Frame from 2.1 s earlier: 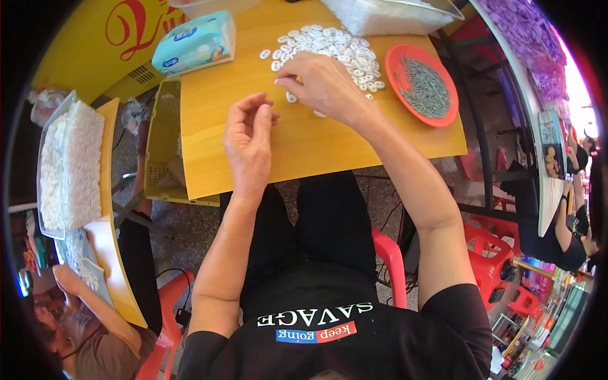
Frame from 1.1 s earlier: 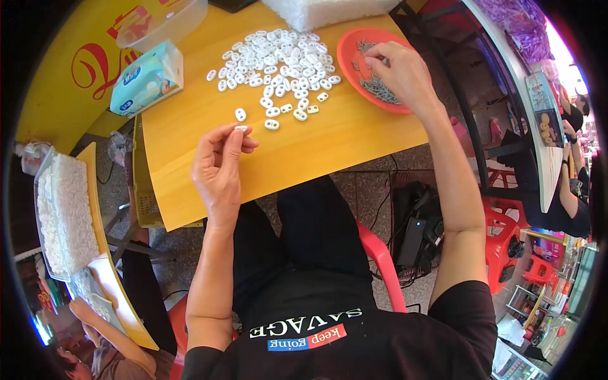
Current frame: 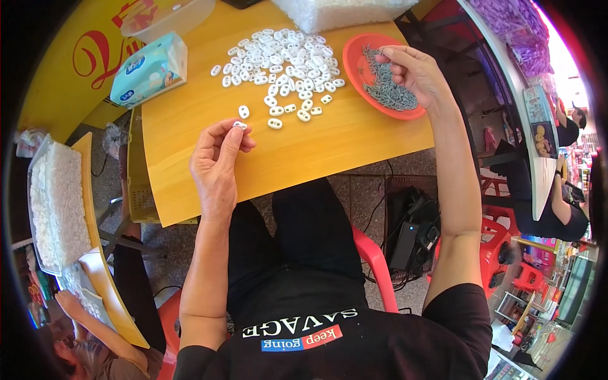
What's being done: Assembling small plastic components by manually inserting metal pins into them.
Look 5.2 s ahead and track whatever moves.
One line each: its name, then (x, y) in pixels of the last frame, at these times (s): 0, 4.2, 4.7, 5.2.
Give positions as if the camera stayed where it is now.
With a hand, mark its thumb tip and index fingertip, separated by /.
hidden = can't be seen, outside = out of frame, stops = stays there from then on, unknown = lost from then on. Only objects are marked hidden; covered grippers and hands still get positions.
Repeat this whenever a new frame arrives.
right hand: (388, 49)/(382, 50) (381, 62)/(378, 55) (366, 62)/(367, 58) (381, 49)/(377, 41)

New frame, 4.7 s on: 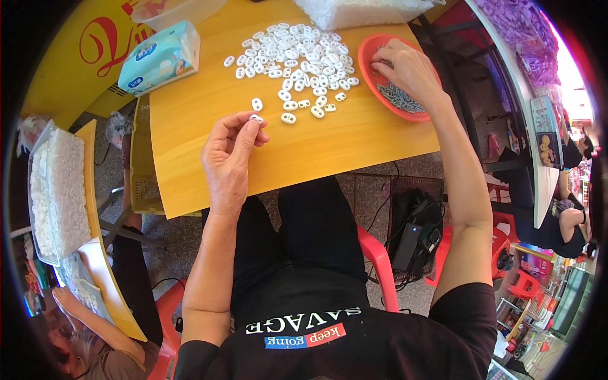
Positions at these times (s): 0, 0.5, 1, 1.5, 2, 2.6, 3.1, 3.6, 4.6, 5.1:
small metal pin: hidden hidden hidden hidden (358, 71) (267, 113) (268, 115) (266, 114) (265, 107) (264, 103)
right hand: (379, 63)/(380, 58) (395, 50)/(391, 43) (385, 63)/(387, 57) (386, 56)/(390, 53) (364, 66)/(357, 73) (272, 108)/(271, 109) (273, 106)/(271, 108) (270, 110)/(271, 113) (270, 123)/(272, 121) (276, 100)/(277, 99)

